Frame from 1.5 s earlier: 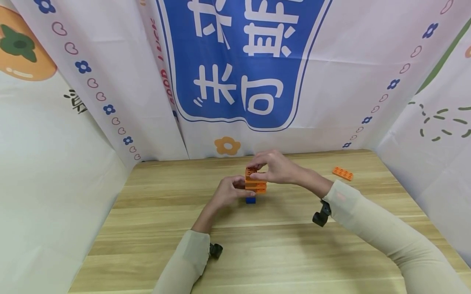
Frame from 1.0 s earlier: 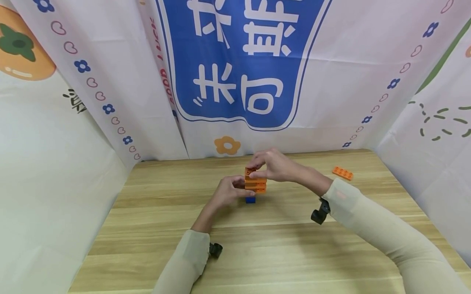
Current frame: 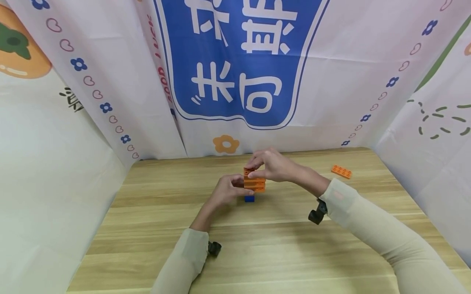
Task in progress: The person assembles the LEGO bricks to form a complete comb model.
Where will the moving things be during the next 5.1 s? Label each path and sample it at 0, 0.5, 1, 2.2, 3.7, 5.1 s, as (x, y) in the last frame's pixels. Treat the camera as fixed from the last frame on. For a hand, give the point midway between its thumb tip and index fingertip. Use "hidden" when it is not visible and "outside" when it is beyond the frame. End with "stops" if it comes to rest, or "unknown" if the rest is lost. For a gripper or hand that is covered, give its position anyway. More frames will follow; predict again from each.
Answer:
right hand: (240, 173) (240, 174) (240, 173) (266, 167) (312, 169) (331, 173)

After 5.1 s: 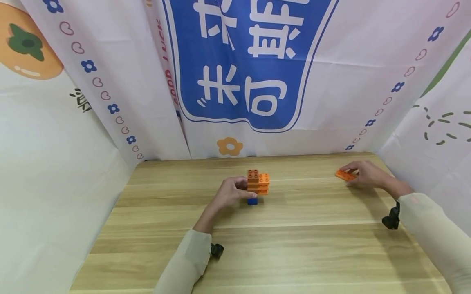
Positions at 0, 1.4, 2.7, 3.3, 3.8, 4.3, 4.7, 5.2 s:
flat orange LEGO plate: (345, 176) (343, 177) (324, 172) (317, 171) (309, 172) (298, 172) (291, 171) (278, 171)
right hand: (336, 177) (333, 178) (315, 174) (306, 174) (299, 174) (289, 173) (281, 173) (269, 174)

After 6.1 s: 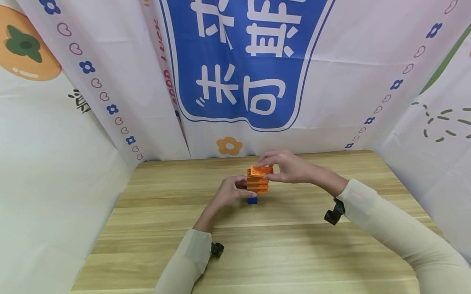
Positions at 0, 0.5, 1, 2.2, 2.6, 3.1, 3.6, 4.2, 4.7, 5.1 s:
orange, brown and blue LEGO comb assembly: (255, 186) (255, 186) (255, 186) (255, 186) (255, 186) (255, 186) (255, 185) (255, 184) (255, 180) (255, 176)
flat orange LEGO plate: (262, 171) (258, 170) (258, 170) (258, 170) (258, 170) (258, 170) (258, 171) (258, 167) (257, 160) (257, 154)
left hand: (249, 189) (249, 189) (249, 189) (249, 189) (249, 189) (249, 190) (250, 188) (250, 186) (247, 181) (244, 176)
right hand: (253, 173) (249, 174) (247, 174) (246, 173) (247, 173) (247, 173) (251, 174) (254, 173) (254, 169) (254, 161)

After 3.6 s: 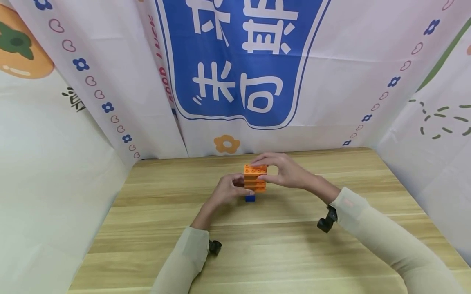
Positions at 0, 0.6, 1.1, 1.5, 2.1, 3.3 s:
orange, brown and blue LEGO comb assembly: (252, 184) (253, 182) (252, 178) (253, 174) stops
flat orange LEGO plate: (255, 169) (255, 165) (255, 158) (255, 152) (253, 148) (253, 153)
left hand: (247, 187) (248, 184) (244, 179) (242, 175) (242, 171) (245, 173)
right hand: (248, 173) (251, 172) (251, 167) (252, 160) (250, 154) (251, 159)

